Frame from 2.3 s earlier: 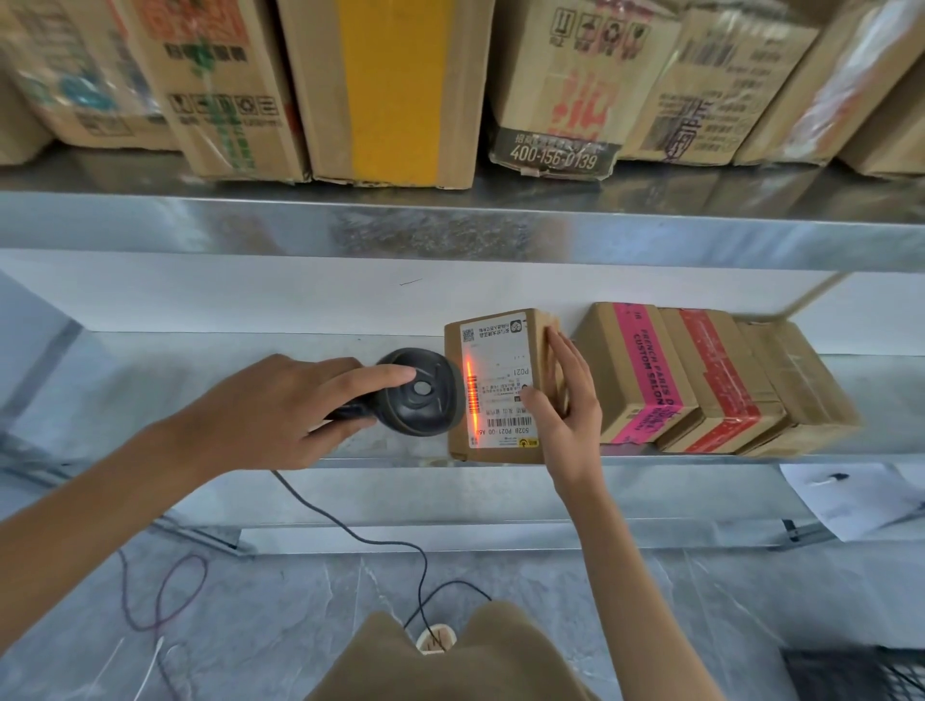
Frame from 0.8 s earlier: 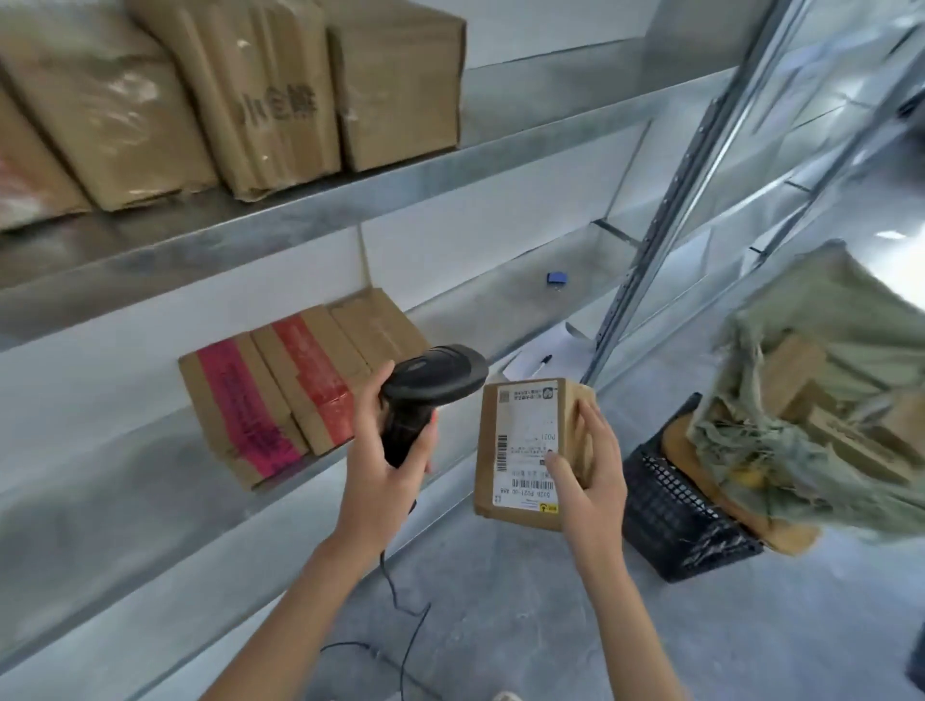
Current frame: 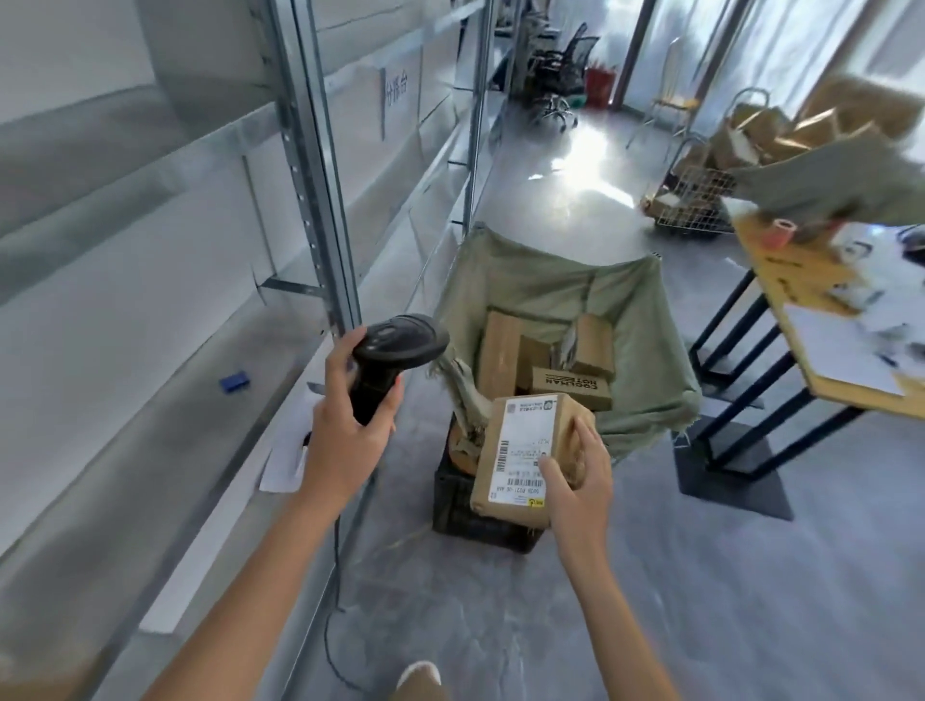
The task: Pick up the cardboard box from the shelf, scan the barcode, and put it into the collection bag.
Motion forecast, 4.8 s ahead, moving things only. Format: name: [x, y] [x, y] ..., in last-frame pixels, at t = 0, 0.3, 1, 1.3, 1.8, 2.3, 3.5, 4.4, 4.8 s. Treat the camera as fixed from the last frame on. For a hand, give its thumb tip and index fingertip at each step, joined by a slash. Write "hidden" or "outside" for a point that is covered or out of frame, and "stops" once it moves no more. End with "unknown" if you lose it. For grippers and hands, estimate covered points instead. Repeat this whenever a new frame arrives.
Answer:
black handheld barcode scanner: [387, 361] [407, 318] [480, 253] [472, 252] [444, 254] [226, 482] hidden hidden hidden
small cardboard box with white and yellow label: [529, 457] [516, 429] [555, 326] [542, 339] [546, 341] [546, 341] hidden hidden hidden
left hand: [395, 384]/[367, 333] [414, 341]/[390, 296] [486, 270]/[470, 240] [477, 275]/[465, 238] [454, 279]/[434, 239] [266, 501]/[190, 476] unknown
right hand: [540, 457]/[574, 415] [523, 417]/[557, 388] [553, 306]/[574, 293] [513, 327]/[535, 319] [510, 307]/[529, 293] [353, 430]/[343, 382] outside outside outside

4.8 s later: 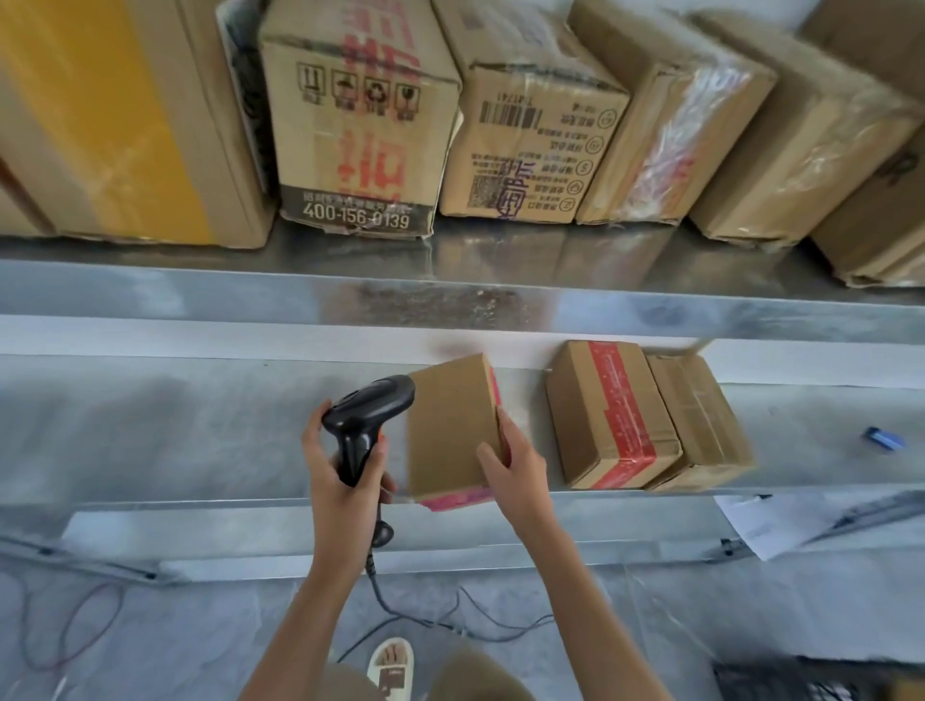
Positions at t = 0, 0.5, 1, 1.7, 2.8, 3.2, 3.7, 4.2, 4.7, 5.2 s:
black handheld barcode scanner: [361, 419] [338, 421] [298, 428] [268, 442] [316, 482] [320, 473] [448, 460] [791, 538] outside outside
cardboard box with pink tape: [452, 431] [444, 431] [450, 424] [446, 401] [460, 400] [465, 400] [581, 419] [885, 591] outside outside
left hand: [384, 440]/[336, 399] [361, 440]/[309, 401] [325, 447]/[265, 410] [296, 463]/[235, 420] [332, 519]/[293, 465] [334, 514]/[294, 455] [457, 507]/[424, 445] [779, 572]/[785, 502] outside outside
right hand: [481, 446]/[497, 407] [396, 460]/[456, 404] [478, 428]/[467, 417] [453, 415]/[481, 364] [466, 430]/[501, 381] [472, 428]/[506, 382] [598, 453]/[646, 414] outside outside outside

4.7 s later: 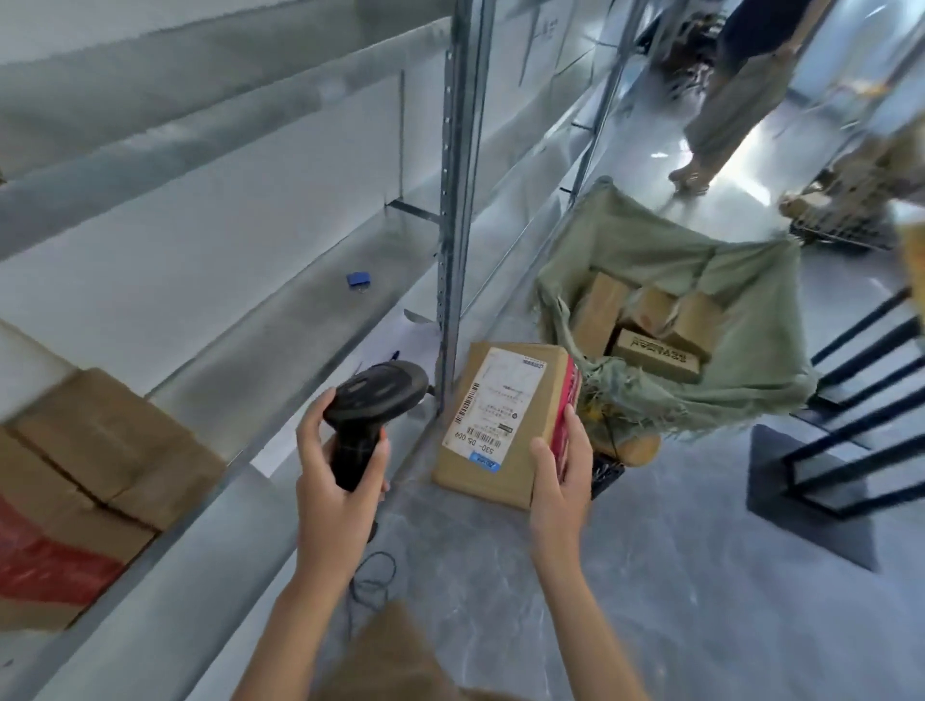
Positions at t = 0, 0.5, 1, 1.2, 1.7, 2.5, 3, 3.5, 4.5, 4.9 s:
black handheld barcode scanner: [369, 411] [539, 276] [611, 239] [646, 227] [670, 239] [566, 190] [309, 301] outside outside outside
cardboard box with pink tape: [509, 422] [601, 352] [666, 327] [721, 320] [719, 361] [699, 361] [699, 361] hidden hidden hidden
cardboard box with red tape: [58, 535] [58, 535] [58, 535] [58, 535] [58, 535] [58, 535] [58, 535] [58, 535] outside outside
left hand: [384, 444]/[345, 395] [540, 306]/[528, 255] [609, 264]/[606, 219] [639, 252]/[644, 207] [663, 261]/[669, 220] [572, 219]/[557, 173] [339, 327]/[279, 290] [32, 583]/outside outside outside
right hand: [534, 436]/[566, 403] [627, 347]/[665, 324] [686, 311]/[722, 297] [733, 298]/[766, 296] [720, 333]/[751, 321] [593, 234]/[609, 216] [397, 316]/[401, 284] [148, 482]/[118, 426] outside outside

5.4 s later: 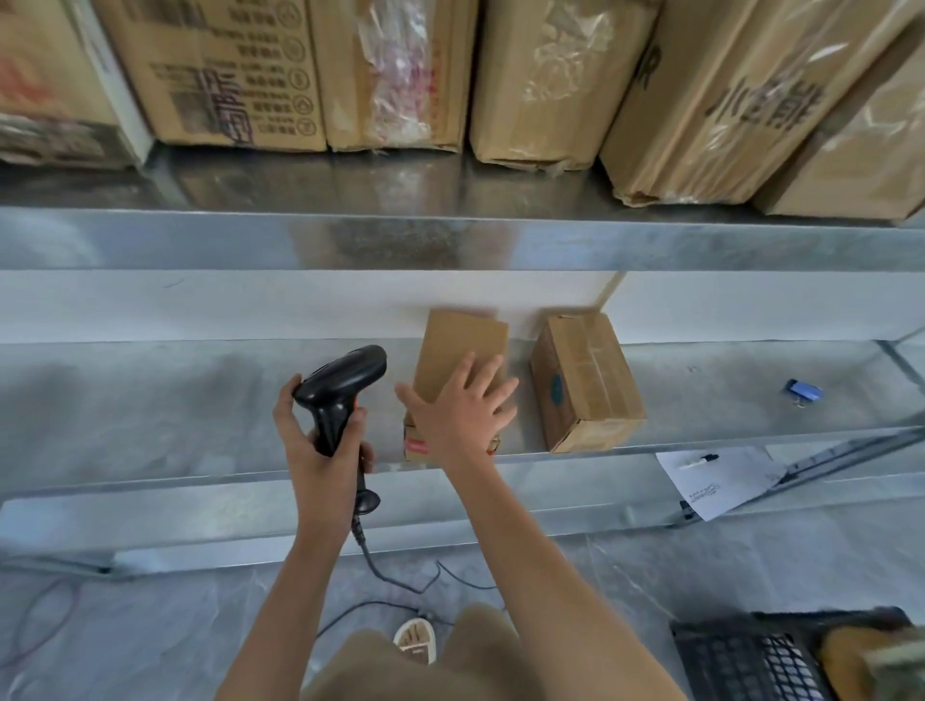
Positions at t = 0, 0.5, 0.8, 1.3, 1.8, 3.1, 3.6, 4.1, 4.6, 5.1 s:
black handheld barcode scanner: [335, 390] [322, 393] [320, 394] [323, 394] [320, 402] [607, 434] outside outside outside outside
cardboard box with red tape: [457, 379] [432, 389] [451, 387] [460, 385] [458, 371] [857, 503] outside outside outside outside
left hand: [357, 410]/[302, 374] [344, 414]/[289, 377] [342, 414]/[287, 378] [343, 415]/[289, 371] [337, 436]/[285, 383] [605, 480]/[600, 416] outside outside outside outside
right hand: [403, 382]/[477, 349] [442, 388]/[464, 350] [427, 389]/[475, 334] [419, 374]/[464, 330] [462, 387]/[514, 328] [755, 504]/[848, 449] outside outside outside outside

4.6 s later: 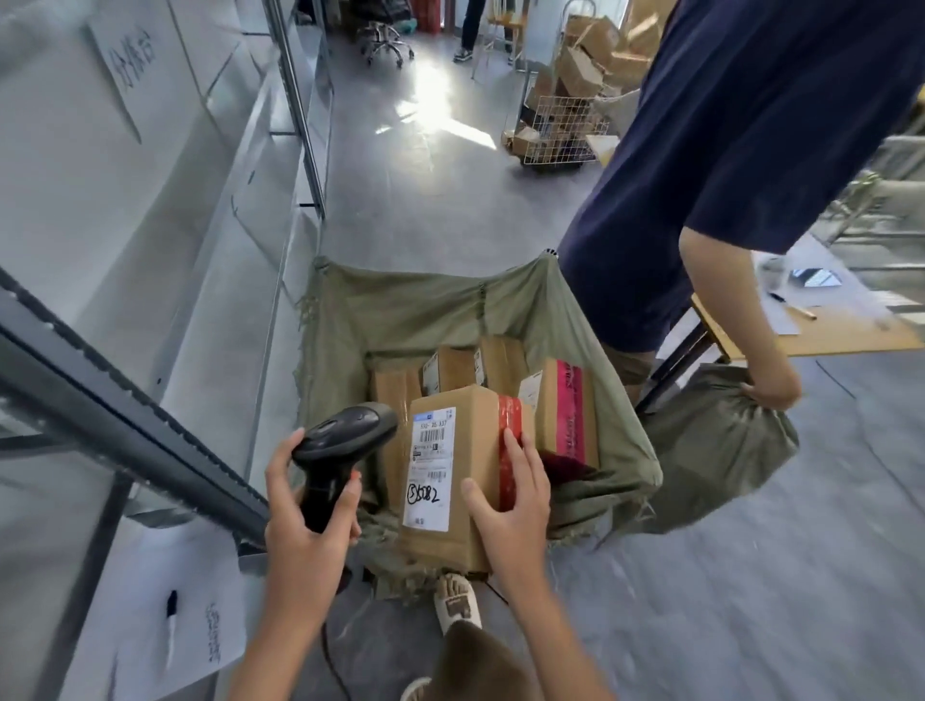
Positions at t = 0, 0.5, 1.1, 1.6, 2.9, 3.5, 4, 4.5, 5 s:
black handheld barcode scanner: [340, 449] [366, 357] [383, 353] [393, 361] outside hidden hidden hidden hidden
cardboard box with red tape: [465, 476] [503, 288] [516, 298] [501, 311] [515, 348] stops
left hand: [354, 487]/[311, 433] [378, 390]/[349, 340] [394, 388]/[371, 333] [403, 395]/[382, 341] outside unknown
right hand: [464, 484]/[504, 428] [488, 298]/[507, 260] [519, 329]/[516, 281] [511, 342]/[500, 295] [237, 650]/[209, 545] unknown

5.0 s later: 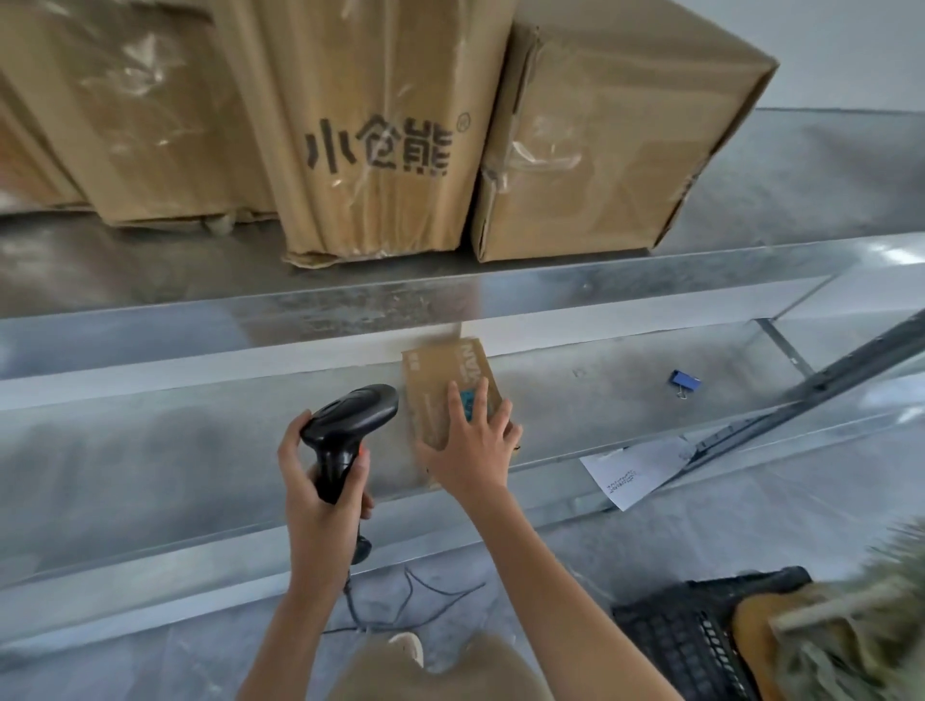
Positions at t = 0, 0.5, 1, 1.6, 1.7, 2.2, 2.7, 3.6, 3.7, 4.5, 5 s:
black handheld barcode scanner: [343, 432] [313, 450] [311, 454] [340, 445] [354, 444] [374, 453] [361, 464] outside outside outside outside
cardboard box with white and blue label: [452, 402] [446, 415] [495, 415] [513, 406] [515, 409] [506, 417] [503, 423] outside outside outside outside
left hand: [362, 454]/[321, 413] [335, 475]/[287, 432] [332, 479]/[285, 434] [361, 475]/[315, 431] [375, 477]/[327, 430] [388, 497]/[345, 435] [380, 500]/[332, 446] outside outside outside outside
right hand: [414, 437]/[457, 379] [443, 428]/[469, 384] [437, 408]/[474, 367] [512, 419]/[552, 373] [518, 427]/[563, 381] [511, 438]/[557, 390] [510, 444]/[555, 398] outside outside outside outside

